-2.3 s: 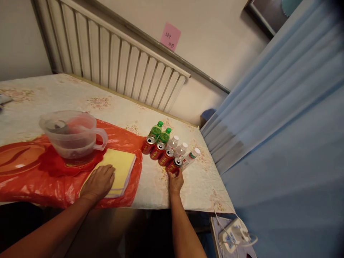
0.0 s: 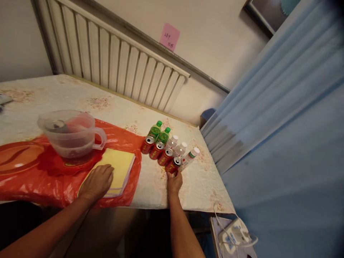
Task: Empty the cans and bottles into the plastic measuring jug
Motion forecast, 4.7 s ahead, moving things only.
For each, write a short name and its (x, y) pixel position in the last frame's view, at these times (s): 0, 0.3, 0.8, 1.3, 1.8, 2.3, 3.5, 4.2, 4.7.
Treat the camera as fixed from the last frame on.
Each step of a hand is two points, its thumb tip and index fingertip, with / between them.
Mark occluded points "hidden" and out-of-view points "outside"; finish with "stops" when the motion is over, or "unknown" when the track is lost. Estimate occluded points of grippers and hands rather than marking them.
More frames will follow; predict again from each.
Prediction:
green drink can: (58, 128) (58, 128) (58, 128) (58, 128) (58, 128) (58, 128) (58, 128) (58, 128) (53, 134)
red drink can: (173, 166) (173, 165) (173, 165) (173, 165) (173, 166) (174, 165) hidden hidden (145, 159)
left hand: (112, 173)/(114, 170) (112, 173)/(114, 170) (112, 174)/(114, 171) (112, 173)/(114, 170) (112, 174)/(114, 170) (112, 173)/(114, 170) (107, 179)/(111, 176) (22, 145)/(26, 147) (53, 138)/(40, 125)
right hand: (170, 171)/(175, 168) (170, 171)/(176, 168) (160, 176)/(159, 170) (159, 173)/(158, 166) (170, 172)/(174, 171) (170, 172)/(174, 171) (120, 143)/(124, 145) (108, 133)/(113, 133) unknown

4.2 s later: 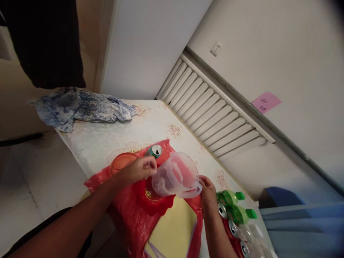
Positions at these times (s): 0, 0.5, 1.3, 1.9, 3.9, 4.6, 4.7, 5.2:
translucent plastic measuring jug: (175, 176) (175, 176) (175, 176) (175, 176) hidden (200, 188) stops
green drink can: (154, 153) (155, 152) (153, 146) (150, 150) (168, 164) (167, 167) stops
left hand: (156, 173)/(154, 171) (153, 156)/(152, 141) (158, 150)/(152, 140) (156, 152)/(152, 143) (166, 175)/(172, 157) (165, 176)/(173, 160) (164, 176)/(172, 161) (163, 178)/(171, 162)

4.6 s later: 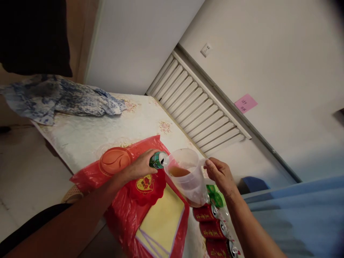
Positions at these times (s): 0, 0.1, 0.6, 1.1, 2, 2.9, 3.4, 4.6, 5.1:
translucent plastic measuring jug: (188, 177) (187, 177) (187, 178) (188, 178) (188, 178) (187, 179) (187, 179) (184, 174) (170, 164)
green drink can: (157, 161) (157, 161) (157, 162) (157, 162) (157, 163) (156, 164) (156, 164) (154, 159) (148, 150)
left hand: (155, 169)/(163, 154) (155, 169)/(163, 155) (154, 171)/(161, 156) (153, 171)/(161, 155) (153, 171)/(161, 156) (152, 172)/(160, 157) (152, 173)/(160, 159) (152, 168)/(157, 153) (148, 159)/(149, 143)
right hand: (206, 160)/(206, 170) (206, 160)/(205, 170) (203, 159)/(203, 170) (202, 158)/(203, 170) (201, 158)/(202, 170) (199, 158)/(201, 169) (199, 158)/(201, 170) (210, 159)/(212, 174) (198, 163)/(199, 174)

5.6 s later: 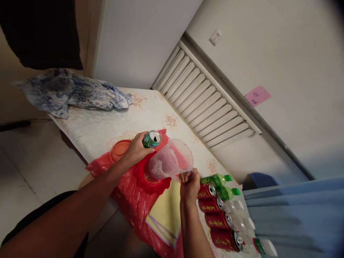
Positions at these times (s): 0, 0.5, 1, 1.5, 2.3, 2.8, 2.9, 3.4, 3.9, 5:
green drink can: (151, 140) (145, 144) (149, 184) (188, 238) outside outside (236, 257) (232, 254) stops
left hand: (153, 148)/(152, 135) (149, 153)/(145, 137) (158, 200)/(151, 172) outside/(189, 219) (176, 207)/(175, 201) (161, 202)/(161, 190) (162, 202)/(161, 190) (164, 204)/(162, 191) (159, 201)/(158, 188) (158, 201)/(159, 188)
right hand: (195, 168)/(190, 178) (195, 168)/(190, 178) (201, 180)/(195, 175) outside/(197, 232) outside outside/(242, 255) outside/(241, 253) outside/(237, 256) outside/(239, 254) (230, 257)/(239, 253)

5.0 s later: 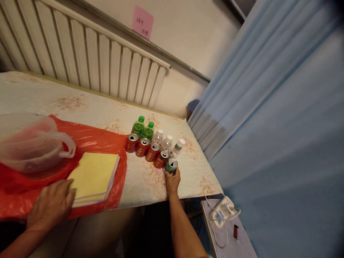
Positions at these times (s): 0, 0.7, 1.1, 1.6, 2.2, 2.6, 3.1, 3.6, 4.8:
left hand: (74, 190)/(73, 180) (74, 190)/(72, 180) (74, 189)/(72, 180) (74, 189)/(72, 180) (74, 188)/(73, 180) (74, 189)/(73, 180) (74, 189)/(73, 180) (73, 189)/(73, 181) (105, 172)/(107, 160)
right hand: (167, 171)/(173, 164) (167, 171)/(174, 164) (167, 172)/(174, 164) (173, 168)/(181, 164) (161, 157)/(165, 150) (162, 158)/(164, 150) (169, 156)/(174, 149) (169, 173)/(170, 169) (171, 181)/(170, 179)

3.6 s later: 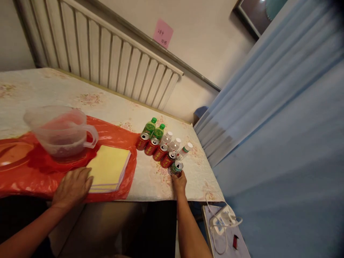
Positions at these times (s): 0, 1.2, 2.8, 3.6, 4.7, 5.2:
left hand: (91, 176)/(90, 169) (118, 165)/(120, 154) outside outside outside outside
right hand: (174, 174)/(176, 171) (176, 181)/(175, 180) unknown

